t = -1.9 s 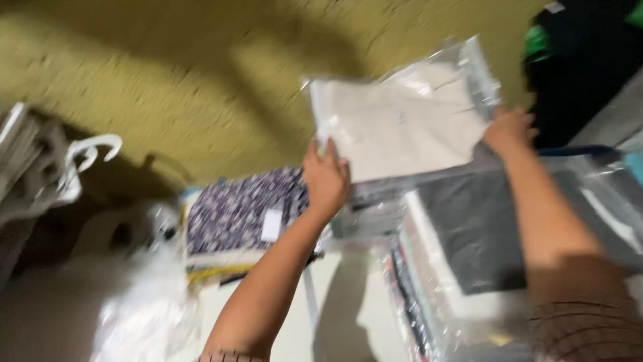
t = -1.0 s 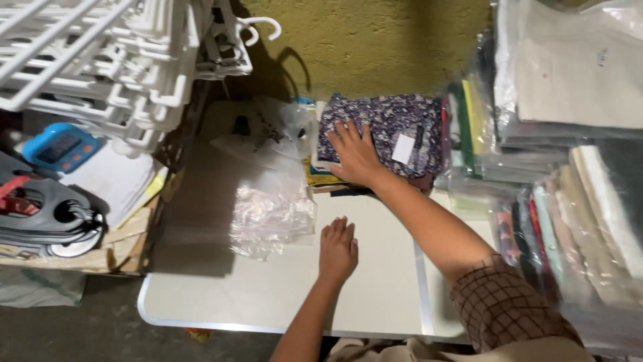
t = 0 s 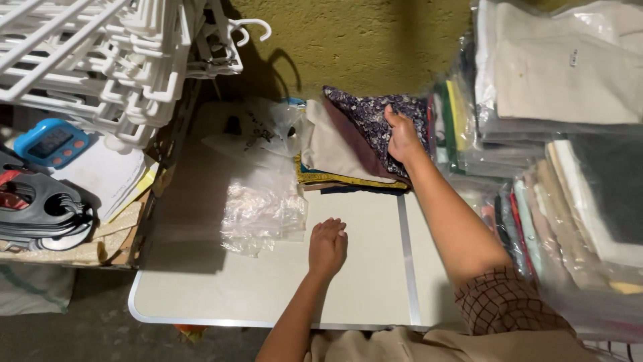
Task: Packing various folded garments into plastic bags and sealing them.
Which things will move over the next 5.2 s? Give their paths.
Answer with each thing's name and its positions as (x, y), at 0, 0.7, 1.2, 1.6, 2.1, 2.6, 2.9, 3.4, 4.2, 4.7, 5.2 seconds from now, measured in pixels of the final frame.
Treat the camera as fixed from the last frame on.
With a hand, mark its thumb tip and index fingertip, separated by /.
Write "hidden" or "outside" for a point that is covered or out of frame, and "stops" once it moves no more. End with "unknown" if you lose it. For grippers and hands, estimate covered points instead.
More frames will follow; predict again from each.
purple floral folded garment: (384, 129) (374, 232) (347, 265) (360, 262) (375, 259) (380, 266) stops
clear plastic zip bag: hidden hidden hidden hidden hidden hidden (227, 196) (226, 193) (227, 192) (229, 194) (259, 206)
left hand: (342, 232)/(345, 226) (323, 259)/(318, 246) (292, 287)/(276, 270) (300, 275)/(286, 253) (316, 255)/(302, 238) (298, 248)/(286, 229) (279, 216)/(256, 195) (272, 224)/(263, 208) (266, 215)/(261, 215) (255, 203)/(257, 201) (319, 233)/(315, 222)
right hand: (388, 107)/(380, 110) (351, 286)/(341, 273) (392, 259)/(405, 238) (410, 270)/(408, 258) (442, 284)/(454, 276) (395, 249)/(399, 231) (406, 249)/(412, 232) (406, 251)/(415, 234) (406, 251)/(415, 234) (407, 251)/(415, 234) (328, 220)/(318, 217)

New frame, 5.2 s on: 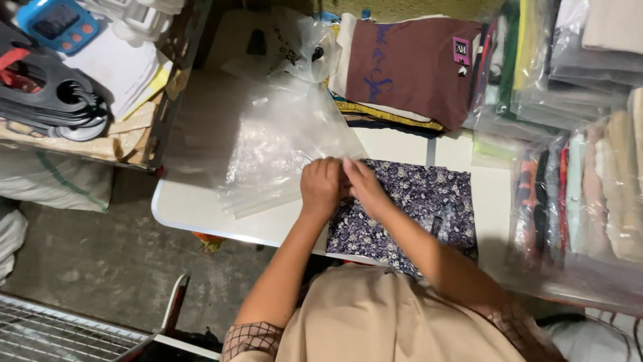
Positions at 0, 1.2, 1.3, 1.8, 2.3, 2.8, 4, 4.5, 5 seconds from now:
purple floral folded garment: (404, 216) (404, 216) (404, 216) (404, 216) (404, 216) (404, 216) (404, 216) (431, 211) (415, 219)
clear plastic zip bag: (281, 141) (382, 193) (379, 193) (291, 154) (272, 168) (265, 174) (249, 171) (274, 175) (315, 187)
left hand: (343, 175)/(339, 162) (322, 178)/(308, 161) (315, 186)/(311, 177) (221, 173)/(190, 164) (358, 207)/(351, 195) (346, 192)/(345, 192) (247, 169)/(247, 169) (333, 191)/(335, 181) (361, 206)/(361, 204)
right hand: (352, 163)/(341, 160) (452, 236)/(446, 235) (445, 232)/(440, 234) (388, 167)/(387, 166) (362, 175)/(362, 188) (349, 189)/(354, 193) (328, 201)/(346, 179) (405, 199)/(399, 178) (392, 249)/(385, 212)

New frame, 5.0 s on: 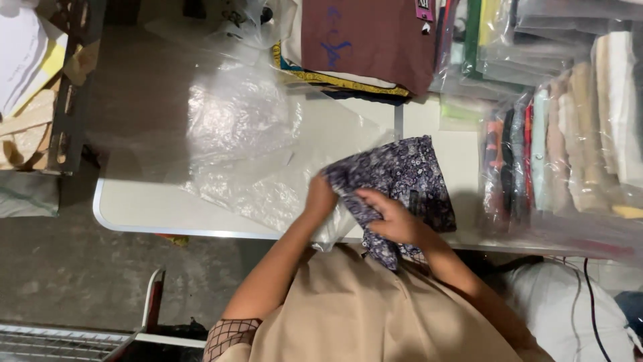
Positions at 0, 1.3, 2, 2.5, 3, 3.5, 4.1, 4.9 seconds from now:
purple floral folded garment: (392, 193) (337, 169) (375, 194) (368, 178) (346, 168) (372, 190) (368, 162) (372, 186)
clear plastic zip bag: (286, 166) (298, 145) (365, 157) (355, 156) (346, 156) (369, 173) (369, 172) (375, 186)
left hand: (338, 182)/(337, 179) (336, 230)/(337, 201) (338, 243)/(331, 211) (343, 249)/(353, 219) (337, 249)/(347, 225) (330, 268)/(346, 241) (330, 270)/(347, 242) (310, 138)/(295, 130)
right hand: (371, 223)/(362, 186) (301, 142)/(307, 131) (364, 185)/(390, 162) (348, 140)/(354, 126) (331, 123)/(338, 114) (366, 163)/(386, 143) (356, 118)/(366, 91) (370, 182)/(390, 154)

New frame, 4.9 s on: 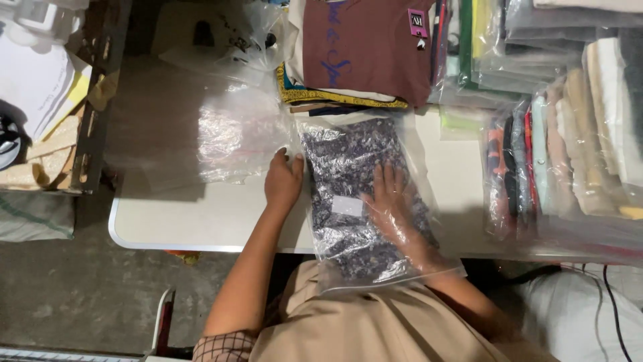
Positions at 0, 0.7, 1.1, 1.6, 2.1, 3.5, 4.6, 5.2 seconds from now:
purple floral folded garment: (364, 199) (368, 202) (363, 186) (356, 165) (349, 171) (349, 171) (355, 167) (352, 167)
clear plastic zip bag: (367, 199) (370, 202) (363, 187) (356, 169) (348, 176) (353, 178) stops
left hand: (299, 157)/(284, 150) (303, 138)/(291, 139) (289, 128)/(287, 128) (343, 142)/(333, 118) (351, 211)/(340, 176) (327, 264)/(331, 253) (351, 250)/(350, 244) (350, 262)/(347, 258)
right hand: (362, 195)/(379, 166) (394, 131)/(412, 125) (413, 123)/(419, 126) (368, 142)/(371, 124) (371, 190)/(380, 159) (354, 233)/(356, 205) (357, 226)/(348, 200) (338, 199)/(345, 172)

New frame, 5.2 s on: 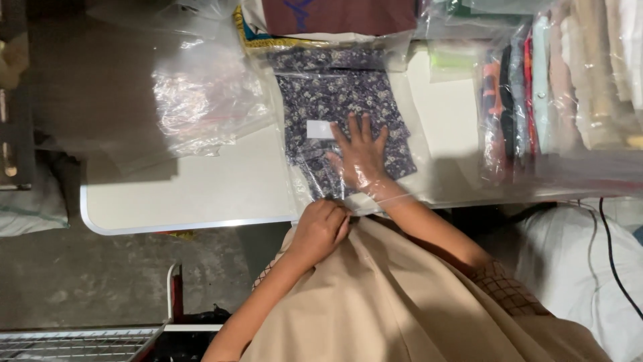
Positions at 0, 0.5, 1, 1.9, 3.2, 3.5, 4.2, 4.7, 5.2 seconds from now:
left hand: (348, 220)/(345, 216) (346, 222)/(349, 208) (353, 209)/(356, 200) (417, 189)/(410, 185) (412, 188)/(403, 187) (412, 190)/(405, 189) (398, 195)/(393, 195) (399, 196)/(394, 194) (385, 199)/(382, 197)
right hand: (330, 156)/(335, 126) (415, 217)/(412, 207) (421, 205)/(419, 192) (428, 186)/(428, 182) (434, 182)/(435, 180) (426, 188)/(422, 188) (425, 188)/(424, 191) (413, 191)/(409, 192) (401, 197)/(400, 194)

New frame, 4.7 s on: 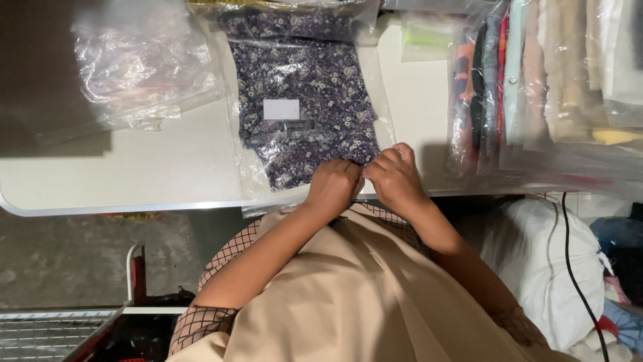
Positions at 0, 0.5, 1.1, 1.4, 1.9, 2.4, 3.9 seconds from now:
left hand: (359, 179)/(353, 177) (343, 182)/(340, 180) (339, 183)/(337, 182) (336, 185)/(332, 184) (326, 187)/(325, 183) (328, 186)/(323, 185) (308, 191)/(306, 191)
right hand: (372, 174)/(368, 175) (359, 180)/(358, 177) (361, 176)/(357, 179) (351, 181)/(351, 178) (351, 179)/(346, 180) (341, 180)/(338, 182) (322, 186)/(319, 187)

